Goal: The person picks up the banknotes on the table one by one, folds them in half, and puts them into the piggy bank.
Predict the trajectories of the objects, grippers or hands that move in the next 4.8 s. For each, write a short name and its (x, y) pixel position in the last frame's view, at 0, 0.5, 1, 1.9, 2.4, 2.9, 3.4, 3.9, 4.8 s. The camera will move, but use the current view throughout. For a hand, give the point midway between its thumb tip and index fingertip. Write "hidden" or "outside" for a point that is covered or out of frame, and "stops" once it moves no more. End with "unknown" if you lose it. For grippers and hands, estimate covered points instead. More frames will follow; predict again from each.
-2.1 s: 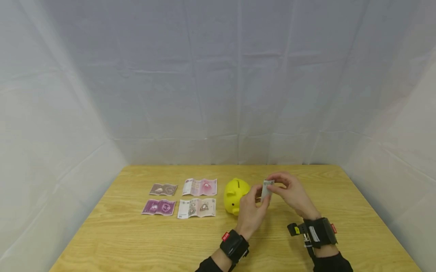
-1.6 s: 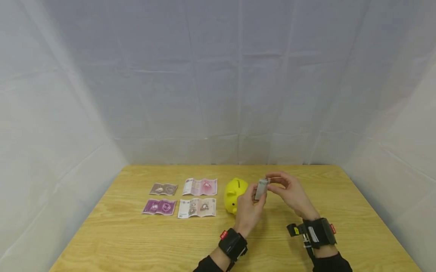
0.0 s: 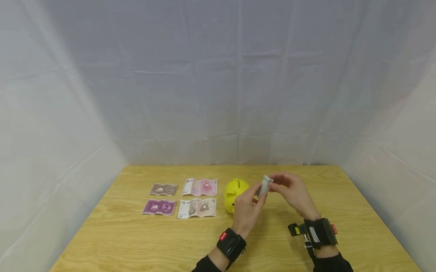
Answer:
pale blue-green banknote: (265, 185) (262, 189) (262, 188) (259, 182) (256, 180) (251, 175) (245, 175) (242, 175) (239, 180)
left hand: (259, 187) (255, 191) (253, 190) (248, 188) (245, 186) (236, 183) stops
right hand: (261, 179) (256, 184) (252, 185) (249, 180) (245, 178) (239, 176) (234, 176) (231, 176) (231, 182)

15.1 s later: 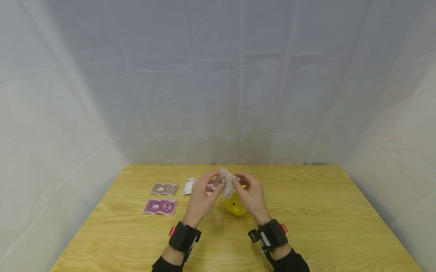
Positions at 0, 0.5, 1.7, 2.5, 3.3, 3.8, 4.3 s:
left hand: (217, 177) (221, 180) (223, 185) (221, 180) (224, 183) (223, 183) (224, 187)

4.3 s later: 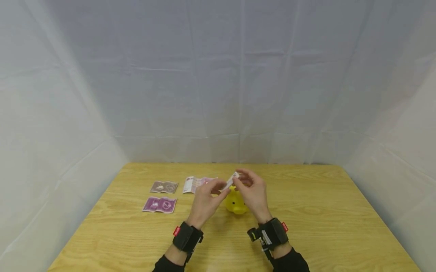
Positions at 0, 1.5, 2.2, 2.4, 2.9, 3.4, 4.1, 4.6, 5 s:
beige banknote: (231, 181) (244, 172) (245, 172) (246, 172) (245, 175) (242, 176) (240, 179) hidden hidden
left hand: (224, 186) (232, 176) (232, 177) (232, 180) (234, 183) stops

